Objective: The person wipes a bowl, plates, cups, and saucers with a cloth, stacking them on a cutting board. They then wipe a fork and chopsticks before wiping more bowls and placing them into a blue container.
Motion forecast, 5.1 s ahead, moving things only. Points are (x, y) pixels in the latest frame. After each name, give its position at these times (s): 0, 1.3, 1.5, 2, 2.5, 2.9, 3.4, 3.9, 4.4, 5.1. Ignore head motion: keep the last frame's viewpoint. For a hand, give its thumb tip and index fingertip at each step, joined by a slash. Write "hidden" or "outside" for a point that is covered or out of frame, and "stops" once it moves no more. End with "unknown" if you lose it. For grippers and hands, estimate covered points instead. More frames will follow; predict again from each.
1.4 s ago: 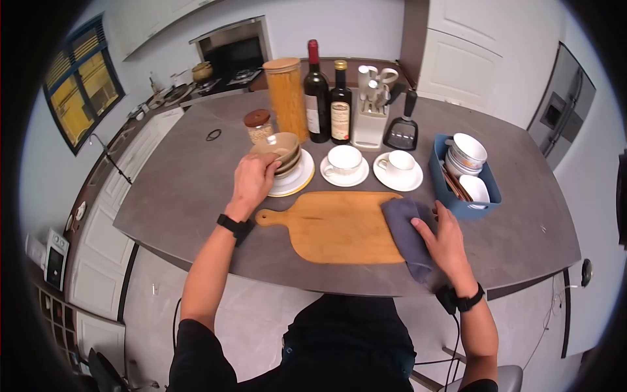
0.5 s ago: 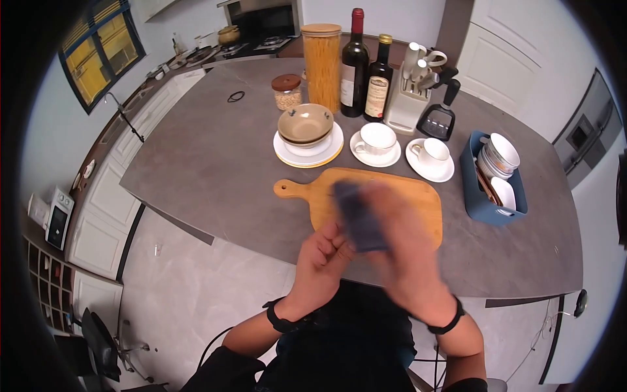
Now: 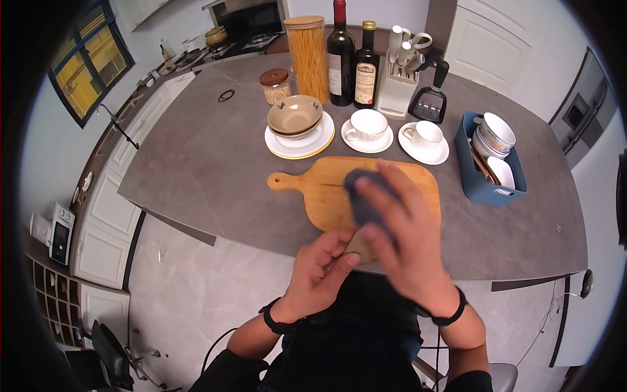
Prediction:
gray-blue cloth: (364, 201) (406, 303) (420, 295) (408, 315) (413, 223) (380, 272) (375, 251) (432, 279) (421, 270) (418, 270)
tan ceramic bowl: (359, 247) (409, 224) (400, 223) (385, 252) (382, 243) (368, 239) (376, 239) (398, 200) (430, 184) (423, 185)
left hand: (355, 259)/(363, 238) (386, 266)/(396, 257) (384, 266)/(392, 257) (382, 310)/(365, 209) (362, 262)/(371, 216) (366, 286)/(359, 202) (366, 278)/(357, 209) (380, 181)/(399, 180) (415, 170)/(418, 184) (387, 161)/(374, 147)
right hand: (366, 225)/(366, 185) (428, 261)/(407, 249) (451, 258)/(423, 250) (408, 267)/(393, 260) (418, 242)/(422, 217) (387, 280)/(377, 254) (377, 266)/(375, 244) (445, 271)/(438, 252) (429, 260)/(424, 250) (428, 256)/(424, 245)

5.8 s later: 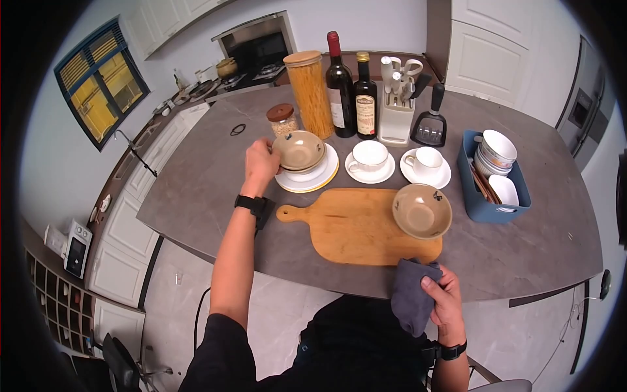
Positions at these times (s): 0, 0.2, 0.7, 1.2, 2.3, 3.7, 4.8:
gray-blue cloth: (413, 294) (413, 294) (390, 283) (325, 249) (329, 282) (346, 264) (349, 345)
tan ceramic bowl: (298, 150) (292, 144) (282, 218) (319, 265) (319, 253) (354, 311) (355, 297)
left hand: (275, 151)/(273, 150) (270, 147)/(269, 144) (268, 245)/(265, 215) (317, 290)/(312, 244) (309, 283)/(308, 227) (337, 289)/(323, 241) (329, 276)/(338, 257)
right hand: (422, 279)/(417, 268) (422, 278)/(416, 267) (412, 259)/(403, 248) (334, 270)/(312, 255) (352, 290)/(337, 273) (364, 262)/(348, 255) (354, 297)/(325, 304)

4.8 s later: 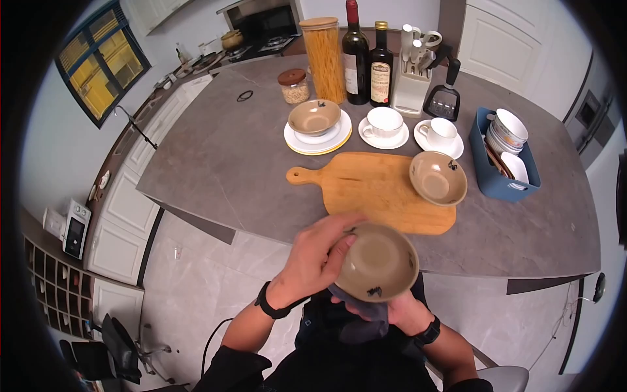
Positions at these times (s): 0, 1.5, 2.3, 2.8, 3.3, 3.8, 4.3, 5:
gray-blue cloth: (364, 316) (426, 278) (432, 251) (378, 190) (365, 267) (373, 262) (394, 261) (346, 211)
tan ceramic bowl: (374, 262) (439, 174) stops
tan ceramic bowl: (315, 118) (315, 118) (319, 140) (363, 234) (377, 212) (354, 191) (355, 221) (328, 236)
left hand: (349, 237)/(359, 216) (425, 155)/(423, 145) (309, 146)/(310, 144) (350, 251)/(353, 239) (353, 250)/(355, 233) (338, 233)/(349, 224) (361, 268)/(319, 181) (329, 272)/(318, 188)
right hand: (371, 262)/(339, 270) (439, 259)/(420, 258) (449, 236)/(433, 226) (368, 204)/(373, 175) (381, 204)/(350, 205) (394, 227)/(365, 222) (395, 223)/(383, 213) (363, 236)/(352, 217)

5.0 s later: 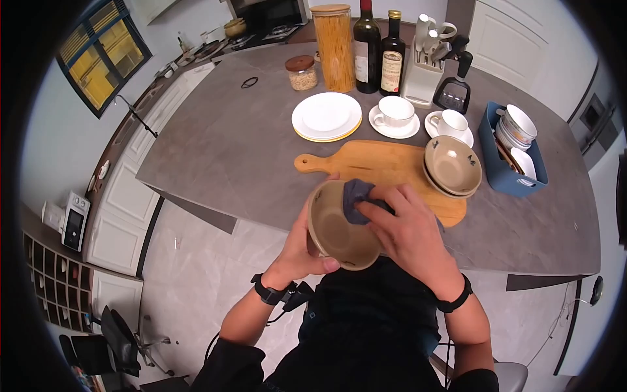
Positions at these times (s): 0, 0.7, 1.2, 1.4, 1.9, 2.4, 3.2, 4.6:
gray-blue cloth: (361, 200) (362, 251) (398, 275) (412, 271) (418, 270) (415, 270) (413, 267) (352, 204)
tan ceramic bowl: (343, 225) (352, 219) (365, 165) (429, 152) (464, 156) (456, 161) stops
white plate: (327, 116) (327, 116) (327, 116) (327, 116) (327, 116) (327, 116) (324, 117) (341, 196)
left hand: (344, 263)/(330, 175) (354, 275)/(348, 178) (329, 151)/(361, 147) (412, 149)/(422, 149) (446, 155)/(451, 135) (439, 158)/(432, 135) (304, 118)/(290, 118) (317, 223)/(328, 194)
right hand: (378, 226)/(367, 206) (360, 244)/(357, 226) (405, 279)/(395, 269) (415, 269)/(405, 260) (420, 269)/(409, 259) (418, 268)/(408, 259) (418, 261)/(408, 249) (336, 226)/(327, 189)

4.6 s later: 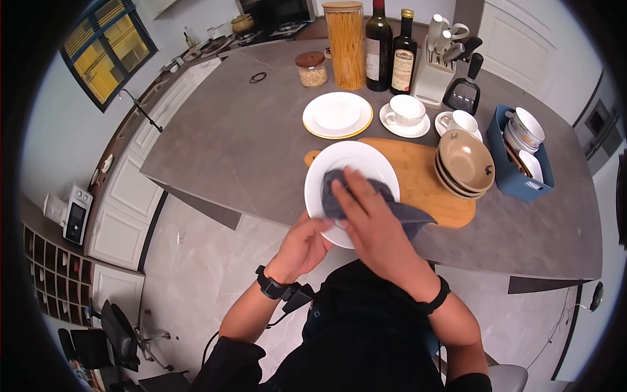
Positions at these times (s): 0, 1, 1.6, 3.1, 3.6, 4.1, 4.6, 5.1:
gray-blue cloth: (364, 202) (383, 181) (360, 174) (422, 234) (424, 234) (421, 234) (423, 232) (380, 149)
white plate: (352, 194) (333, 193) (338, 200) (396, 162) (407, 169) stops
white plate: (337, 114) (337, 114) (337, 114) (337, 114) (337, 114) (332, 115) (320, 102) (348, 172)
left hand: (328, 220)/(340, 191) (268, 205)/(306, 179) (269, 200)/(312, 179) (361, 156)/(354, 150) (353, 156)/(340, 143) (314, 115)/(300, 117) (292, 103)/(291, 101) (328, 206)/(327, 170)
right hand: (348, 224)/(340, 186) (378, 205)/(394, 168) (362, 196)/(371, 155) (431, 241)/(427, 218) (430, 242)/(424, 221) (430, 239)/(424, 220) (434, 226)/(425, 212) (362, 162)/(357, 125)

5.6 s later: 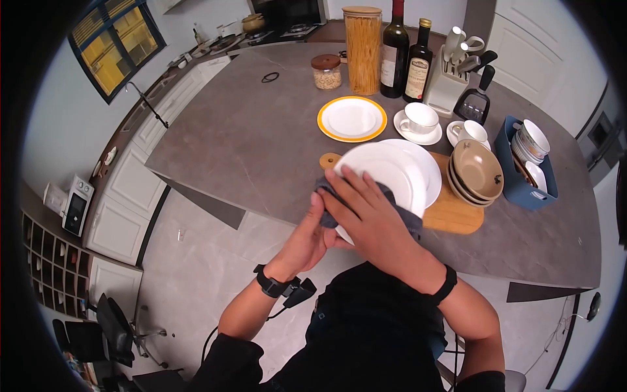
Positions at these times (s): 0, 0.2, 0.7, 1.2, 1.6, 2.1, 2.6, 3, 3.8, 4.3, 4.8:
gray-blue cloth: (367, 204) (350, 175) (378, 174) (348, 222) (366, 201) (400, 281) (467, 255) (469, 249) (467, 249) (467, 249) (470, 265)
white plate: (378, 192) (364, 198) (338, 163) (348, 168) (369, 180) (365, 156) (406, 165) (410, 171) stops
left hand: (310, 190)/(346, 186) (324, 201)/(347, 188) (305, 195)/(315, 171) (281, 191)/(325, 176) (296, 194)/(342, 182) (336, 153)/(353, 161) (387, 160)/(381, 154) (386, 172)/(370, 153) (382, 175)/(366, 158) (357, 139)/(337, 126) (324, 121)/(324, 120)
right hand: (343, 229)/(325, 192) (347, 190)/(329, 161) (382, 199)/(376, 162) (345, 249)/(323, 223) (337, 212)/(323, 177) (412, 252)/(396, 234) (485, 231)/(468, 218) (483, 229)/(472, 216) (480, 229)/(470, 216) (481, 228)/(470, 216) (477, 258)/(468, 240)

